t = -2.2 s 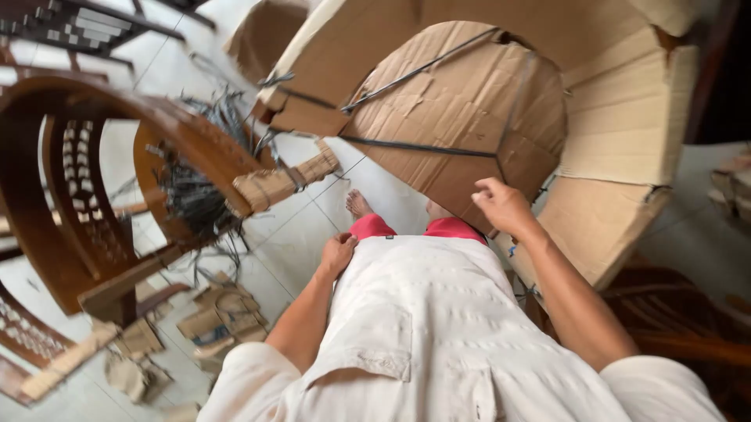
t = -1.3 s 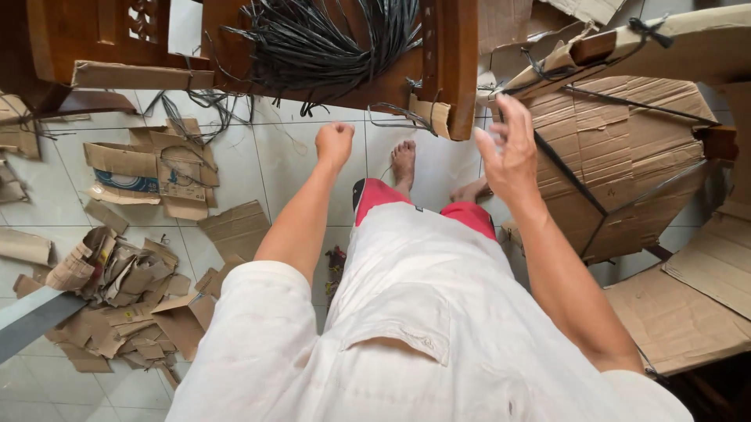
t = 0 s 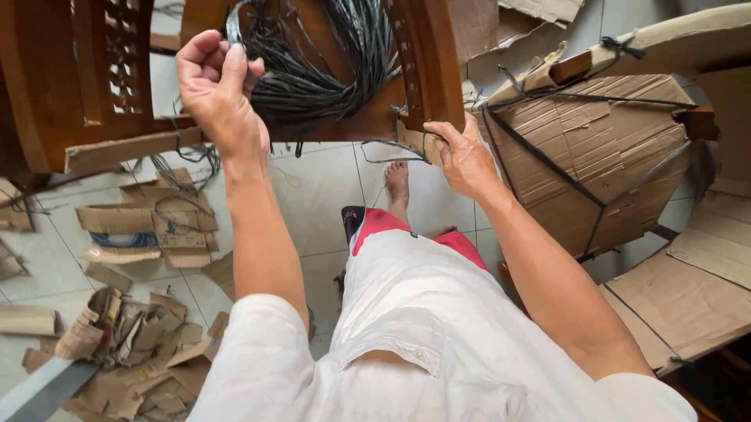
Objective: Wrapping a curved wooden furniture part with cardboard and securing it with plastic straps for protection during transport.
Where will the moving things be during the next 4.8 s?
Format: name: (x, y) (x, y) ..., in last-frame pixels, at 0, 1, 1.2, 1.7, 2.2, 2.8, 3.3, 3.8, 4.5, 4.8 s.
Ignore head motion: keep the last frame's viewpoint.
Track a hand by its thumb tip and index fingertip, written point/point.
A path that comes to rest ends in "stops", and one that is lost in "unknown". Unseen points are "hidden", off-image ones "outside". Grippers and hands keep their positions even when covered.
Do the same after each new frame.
dark grey plastic strap: (235, 26) (705, 289) outside outside outside (628, 251) (635, 208) (724, 250) outside outside
left hand: (236, 47)/(217, 38) (699, 207)/(716, 185) (725, 234)/(742, 218) (711, 365)/(722, 362) (735, 317)/(721, 315) (647, 228)/(633, 233) (631, 227)/(622, 225) (734, 233)/(722, 240) outside outside
right hand: (442, 143)/(426, 129) (711, 355)/(682, 355) outside/(738, 390) outside outside (704, 268)/(699, 257) (666, 250)/(658, 244) outside/(746, 286) outside outside

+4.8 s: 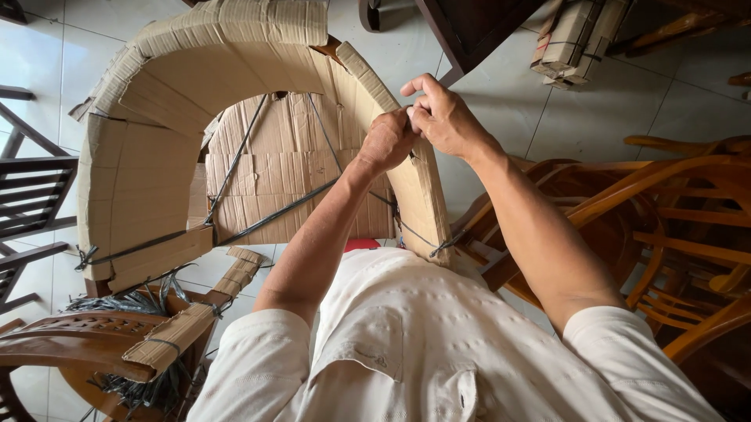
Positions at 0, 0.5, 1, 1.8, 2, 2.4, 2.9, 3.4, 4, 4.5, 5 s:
dark grey plastic strap: (412, 114) (414, 113) (413, 114) (395, 128) (397, 130) (401, 128) (403, 129) (405, 127) (419, 115) stops
left hand: (419, 121)/(418, 123) (418, 119)/(414, 122) (403, 115)/(405, 118) (389, 106)/(391, 112) (390, 110)/(385, 98) (406, 139)/(397, 135) (399, 131)/(388, 136) (387, 137)/(373, 158) (414, 102)/(408, 106) (411, 99)/(400, 110) (410, 111)/(398, 123)
right hand: (413, 111)/(404, 96) (411, 99)/(413, 104) (437, 103)/(433, 97) (410, 134)/(407, 134) (407, 126)/(406, 133) (406, 122)/(410, 128) (407, 119)/(422, 125) (438, 106)/(447, 117) (447, 87)/(439, 99) (432, 103)/(425, 118) (458, 89)/(451, 104)

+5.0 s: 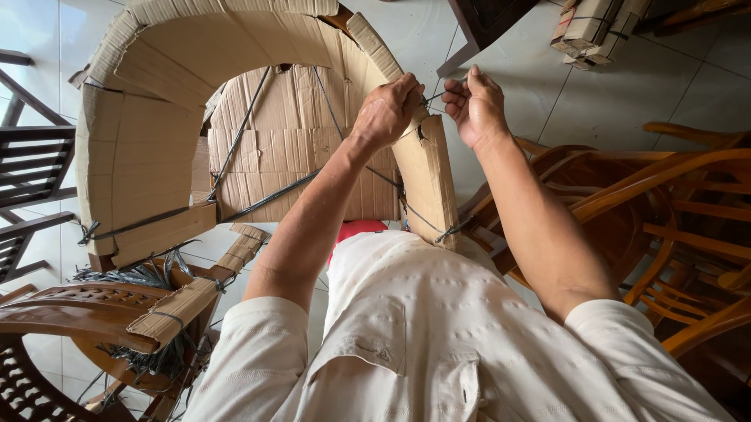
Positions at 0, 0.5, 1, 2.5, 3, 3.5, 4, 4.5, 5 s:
dark grey plastic strap: (429, 98) (413, 113) (425, 107) (411, 99) (412, 96) (409, 98) (407, 103) (409, 102) (414, 105)
left hand: (421, 88)/(408, 101) (394, 118)/(387, 138) (401, 104)/(413, 115) (410, 89)/(409, 108) (403, 99)/(398, 84) (412, 111)/(403, 86) (397, 109)/(401, 93) (412, 113)/(408, 101) (391, 120)/(389, 123)
right hand: (473, 65)/(465, 81) (454, 70)/(444, 89) (474, 86)/(467, 93) (414, 98)/(421, 109) (415, 100)/(414, 99) (421, 101)/(412, 96) (420, 105)/(415, 108) (413, 102)/(413, 108) (430, 93)/(439, 102)

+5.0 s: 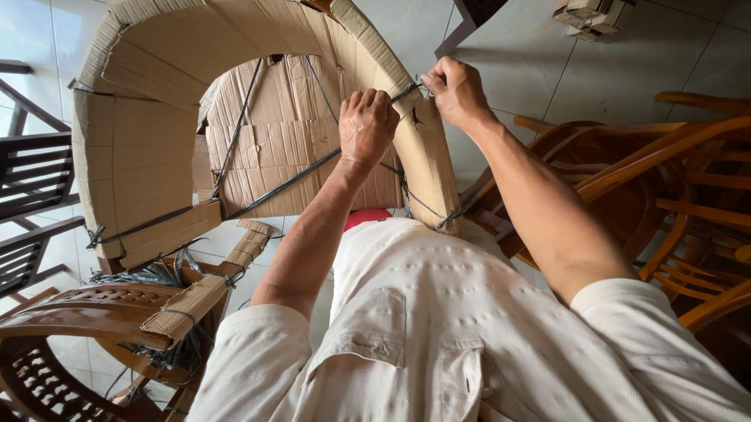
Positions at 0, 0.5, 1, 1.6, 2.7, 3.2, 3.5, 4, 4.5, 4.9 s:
dark grey plastic strap: (410, 89) (401, 102) stops
dark grey plastic strap: hidden hidden hidden hidden hidden hidden hidden (142, 334) (57, 388) outside
left hand: (385, 106)/(383, 109) (339, 191)/(333, 186) (341, 290)/(342, 288) (307, 294)/(314, 285) (242, 344)/(247, 336) (185, 324)/(186, 318) (183, 304)/(187, 297) (146, 335)/(146, 330) (65, 395)/(57, 400) outside
right hand: (423, 76)/(434, 84) (471, 102)/(468, 102) (462, 139)/(459, 139) (473, 149)/(475, 142) (502, 192)/(493, 188) (357, 315)/(359, 306) (321, 318)/(325, 310) (308, 310)/(312, 302) (265, 302)/(269, 296) (103, 384)/(60, 377)

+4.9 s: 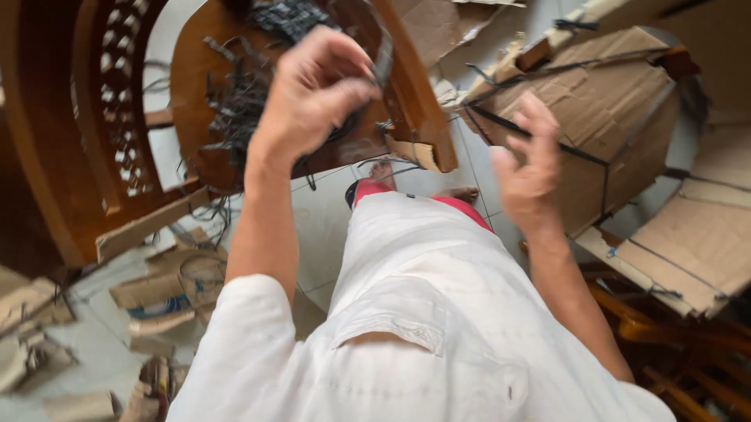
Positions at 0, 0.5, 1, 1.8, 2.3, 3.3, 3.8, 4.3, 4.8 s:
dark grey plastic strap: (383, 59) (527, 145) (636, 131) (704, 59) outside (713, 117) (644, 79) (597, 72) outside
left hand: (380, 87)/(364, 68) (478, 146)/(485, 133) (506, 73)/(498, 79) outside (712, 114)/(703, 86) outside outside outside/(606, 4) outside
right hand: (502, 153)/(522, 104) (583, 158)/(571, 180) outside/(744, 189) outside outside/(750, 68) (739, 119)/(705, 123) (639, 88)/(632, 83) (614, 30)/(605, 27) (607, 65)/(614, 63)

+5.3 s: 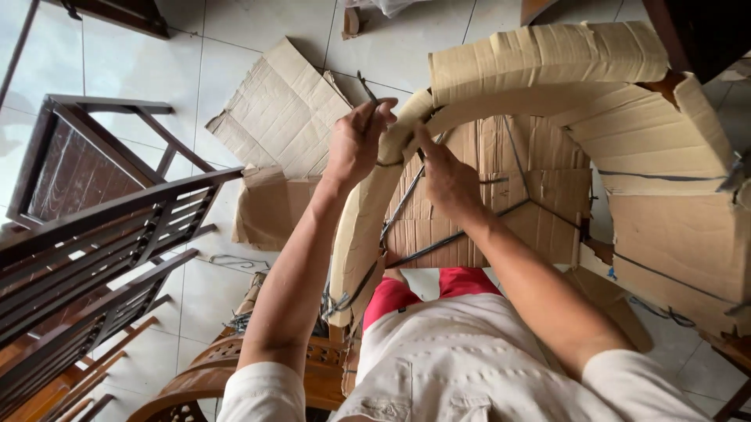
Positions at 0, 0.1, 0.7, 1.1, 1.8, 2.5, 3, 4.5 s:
dark grey plastic strap: (411, 138) (401, 135) (425, 137) (418, 127) (410, 138) (410, 132) (406, 162) (415, 172)
left hand: (388, 105)/(395, 105) (395, 109)/(400, 107) (428, 146)/(428, 144) (433, 131)/(428, 149) (405, 119)/(406, 131) (392, 117)/(391, 123) (389, 132)/(389, 138) (406, 137)/(410, 137)
right hand: (430, 160)/(419, 122) (433, 170)/(406, 128) (434, 135)/(420, 129) (433, 123)/(424, 117) (416, 149)/(419, 145) (451, 136)/(452, 138) (470, 167)/(465, 160) (448, 188)/(444, 180)

